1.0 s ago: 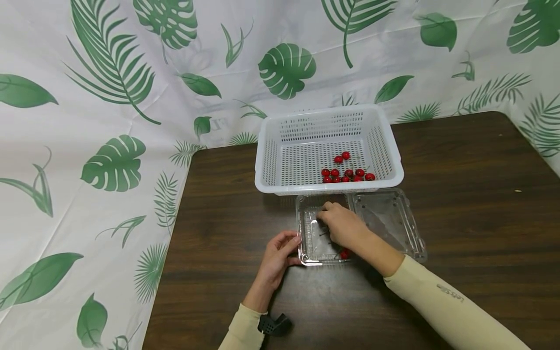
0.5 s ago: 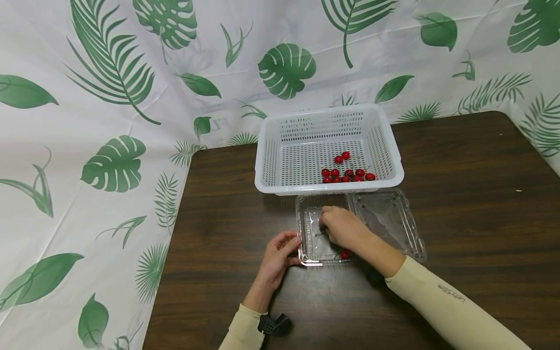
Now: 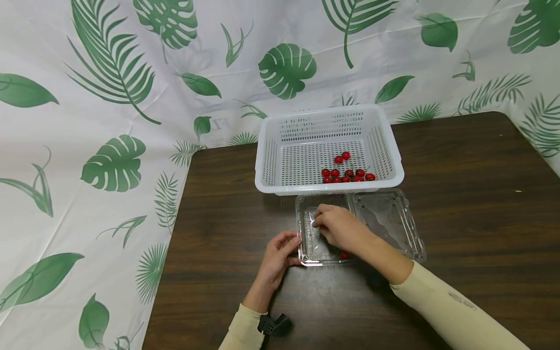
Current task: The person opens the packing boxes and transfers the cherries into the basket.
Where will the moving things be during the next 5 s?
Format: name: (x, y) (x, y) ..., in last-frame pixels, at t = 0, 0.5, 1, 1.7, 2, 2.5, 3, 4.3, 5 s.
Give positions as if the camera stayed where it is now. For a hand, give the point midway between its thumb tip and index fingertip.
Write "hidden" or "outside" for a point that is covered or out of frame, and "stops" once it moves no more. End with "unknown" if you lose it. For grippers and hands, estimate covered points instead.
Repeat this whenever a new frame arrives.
pair of red cherries: hidden (333, 228) (333, 228) (333, 228) (333, 228) hidden hidden (330, 178) (350, 170)
right hand: (319, 228) (320, 205) (343, 177) (341, 179) (322, 207) (328, 232) (329, 234) (331, 182) (348, 170)

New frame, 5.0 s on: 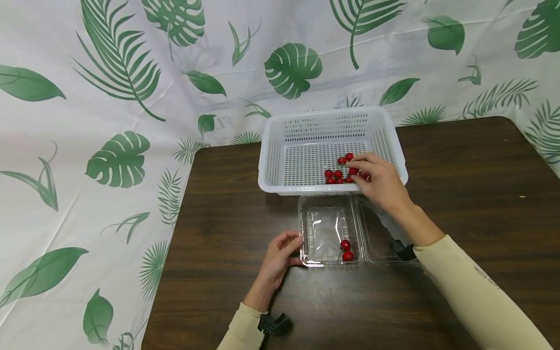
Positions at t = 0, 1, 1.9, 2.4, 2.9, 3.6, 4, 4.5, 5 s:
pair of red cherries: (354, 171) (361, 160) stops
pair of red cherries: (347, 251) (347, 251) hidden hidden (338, 239) (342, 186) (355, 171) (362, 173) (365, 174)
right hand: (353, 171) (335, 196) (338, 251) (337, 247) (330, 235) (333, 185) (346, 166) (353, 164) (358, 164)

